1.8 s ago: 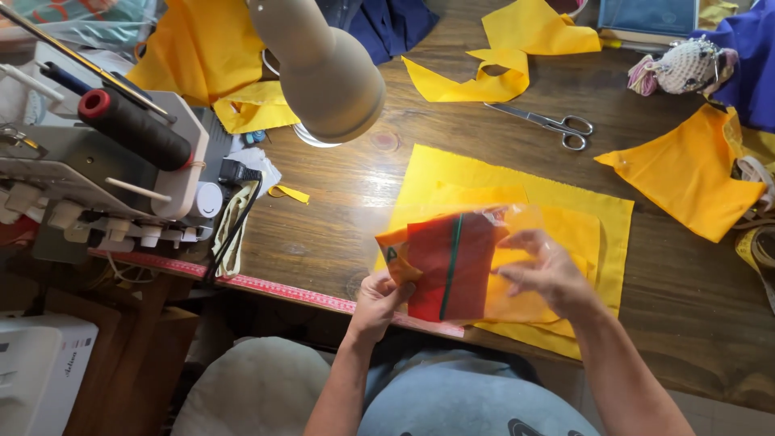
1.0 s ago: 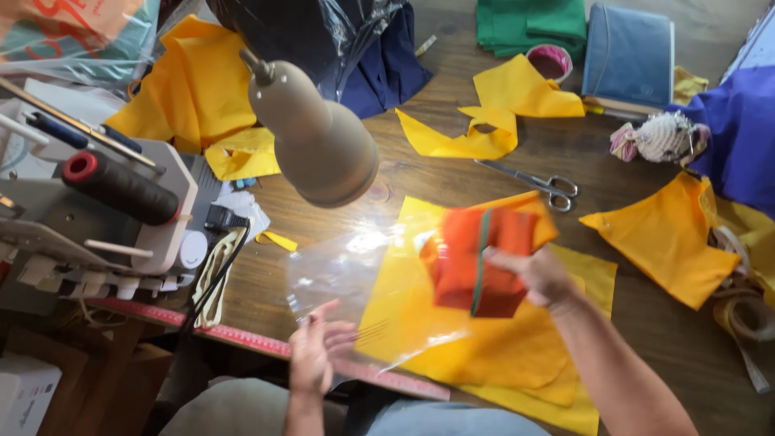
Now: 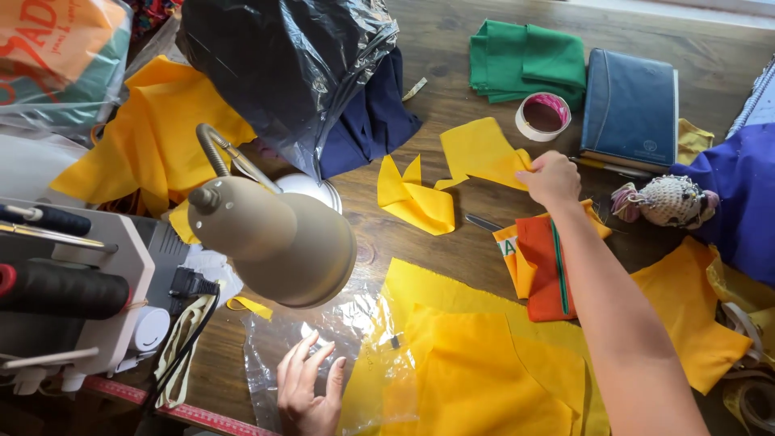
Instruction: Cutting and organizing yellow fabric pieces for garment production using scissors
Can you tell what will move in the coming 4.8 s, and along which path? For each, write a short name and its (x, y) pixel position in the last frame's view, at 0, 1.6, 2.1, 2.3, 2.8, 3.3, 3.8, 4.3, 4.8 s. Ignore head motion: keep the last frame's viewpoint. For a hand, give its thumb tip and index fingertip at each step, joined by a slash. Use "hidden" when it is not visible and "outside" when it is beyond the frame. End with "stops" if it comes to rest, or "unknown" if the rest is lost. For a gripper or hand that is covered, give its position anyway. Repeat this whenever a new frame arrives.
clear plastic bag: (327, 369) (344, 354) stops
bunch of jagged yellow fabric scraps: (466, 167) (463, 308) outside (335, 382) (404, 415) outside outside outside outside
tiny yellow fabric strip: (252, 306) (257, 317) (279, 307) (267, 301) hidden hidden hidden hidden hidden
golden-orange pinned bodice piece: (690, 309) (690, 309) (690, 309) (690, 309) (690, 309) (690, 309) (607, 247) (649, 267) (649, 267)
long pale yellow U-shaped bodice piece: (745, 297) (745, 297) (745, 297) (745, 297) (745, 297) (745, 297) (745, 297) (726, 299) (701, 297)
curved yellow fabric offcut: hidden hidden hidden hidden outside outside outside outside (765, 350)
left hand: (340, 358)/(332, 348) (240, 303)/(244, 299) (262, 307)/(263, 290) (256, 304)/(261, 298) (423, 417)/(433, 410) outside/(697, 410) (573, 284)/(580, 282) outside outside
right hand: (515, 174)/(531, 166) (475, 327)/(464, 337) (421, 425)/(424, 412) (351, 397)/(362, 380) (428, 397)/(412, 376) outside outside outside outside

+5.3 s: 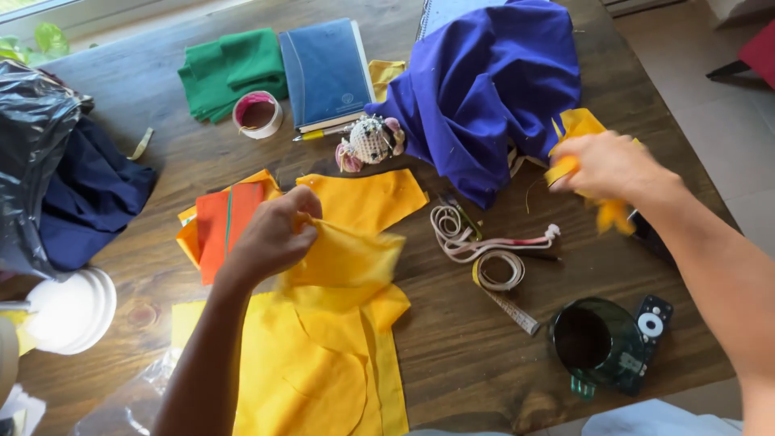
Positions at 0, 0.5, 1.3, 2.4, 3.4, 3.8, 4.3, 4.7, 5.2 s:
bunch of jagged yellow fabric scraps: (593, 194) (650, 133) (599, 152) (570, 94) (536, 220) outside outside outside outside
golden-orange pinned bodice piece: (366, 200) (366, 200) (366, 200) (366, 200) (372, 212) (354, 169) (300, 170) stops
long pale yellow U-shaped bodice piece: (339, 264) (343, 267) (343, 267) (343, 267) (343, 267) (343, 267) (343, 267) (353, 258) (413, 351)
purple cloth: (490, 94) (514, 76) (96, 81) (187, 128) stops
crocheted animal pincushion: (369, 142) (369, 142) (369, 142) (360, 131) (460, 78) hidden hidden hidden hidden
pale yellow bib-shaped bodice piece: (385, 76) (385, 76) (385, 76) (509, 91) (500, 184) stops
wide yellow fabric offcut: (581, 127) (637, 115) hidden hidden hidden hidden hidden hidden hidden
narrow yellow fabric scrap: (627, 167) (586, 134) hidden hidden hidden hidden hidden hidden hidden
curved yellow fabric offcut: (387, 306) (401, 322) stops
left hand: (312, 230)/(323, 219) (466, 60)/(477, 50) (404, 110)/(405, 68) (380, 136)/(360, 119) (344, 199)/(334, 199) (311, 147)/(295, 111) (319, 214)/(298, 182) (317, 244)/(321, 242) (344, 310)/(370, 281)
right hand: (550, 189)/(555, 165) (657, 118)/(667, 110) (581, 134)/(594, 131) (519, 49)/(530, 46) (490, 204)/(495, 186) (570, 390)/(590, 402) outside outside outside

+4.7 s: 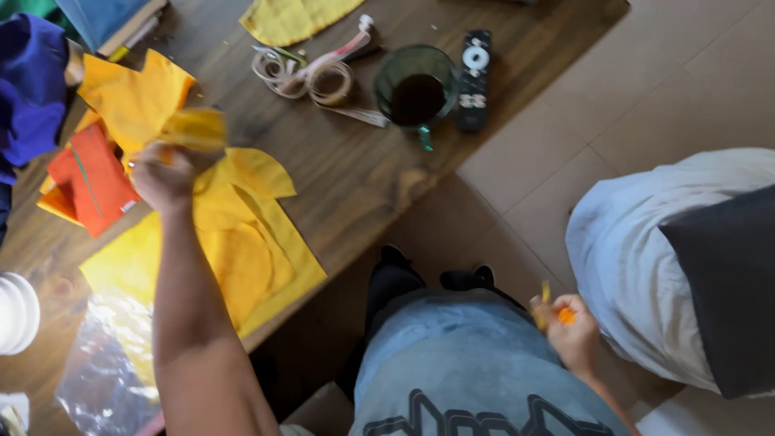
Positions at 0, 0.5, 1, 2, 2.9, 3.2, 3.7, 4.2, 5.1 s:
bunch of jagged yellow fabric scraps: (559, 315) (622, 327) (594, 315) outside outside outside outside stops
long pale yellow U-shaped bodice piece: (194, 136) (243, 164) (310, 215) (345, 179) hidden hidden hidden (313, 193) (350, 163)
left hand: (167, 147)/(171, 144) (161, 159)/(190, 132) (227, 383)/(226, 376) (349, 185)/(324, 145) (425, 170)/(418, 162) (454, 200)/(444, 193) (424, 184)/(411, 183) (300, 204)/(286, 190) (314, 219)/(285, 188)
right hand: (541, 298)/(557, 312) (590, 310)/(584, 301) (578, 311)/(589, 299) outside outside outside outside (496, 297)/(501, 292) (389, 162)/(386, 165)

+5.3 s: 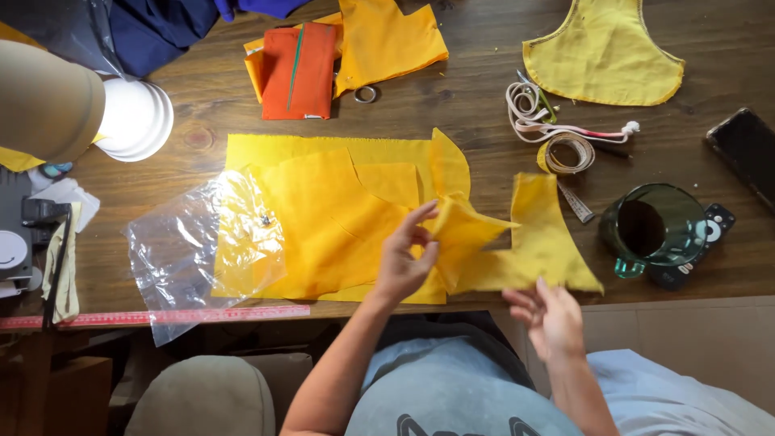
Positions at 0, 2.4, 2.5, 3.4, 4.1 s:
long pale yellow U-shaped bodice piece: (503, 252) (471, 214) (459, 204) (405, 281) outside
curved yellow fabric offcut: (449, 163) outside outside hidden hidden
left hand: (433, 245)/(435, 205) (477, 220)/(460, 219) (466, 198)/(446, 207) (337, 230)/(333, 234) (488, 19)/(486, 15)
right hand: (538, 278)/(534, 287) outside unknown

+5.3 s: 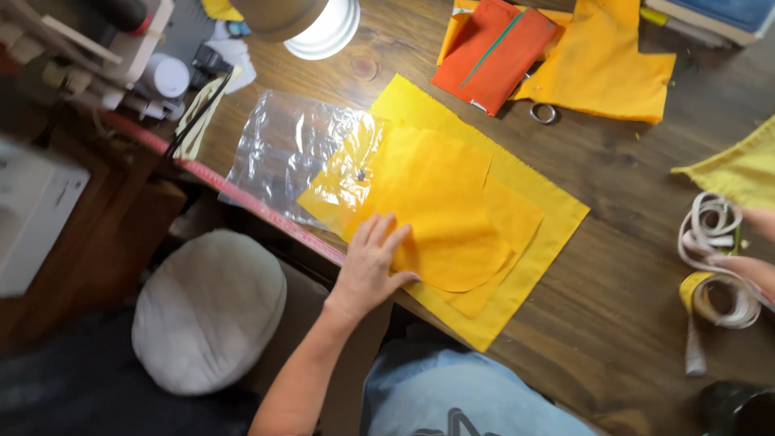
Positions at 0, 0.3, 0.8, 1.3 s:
golden-orange pinned bodice piece: (603, 67) (603, 67) (585, 70) (582, 253)
left hand: (419, 278)/(408, 227) (412, 291)/(417, 271) (420, 279)/(421, 270) (547, 229)/(530, 236)
right hand: (716, 262)/(728, 207) (483, 270)/(492, 236) (630, 106)/(634, 113) (589, 315)/(616, 316)

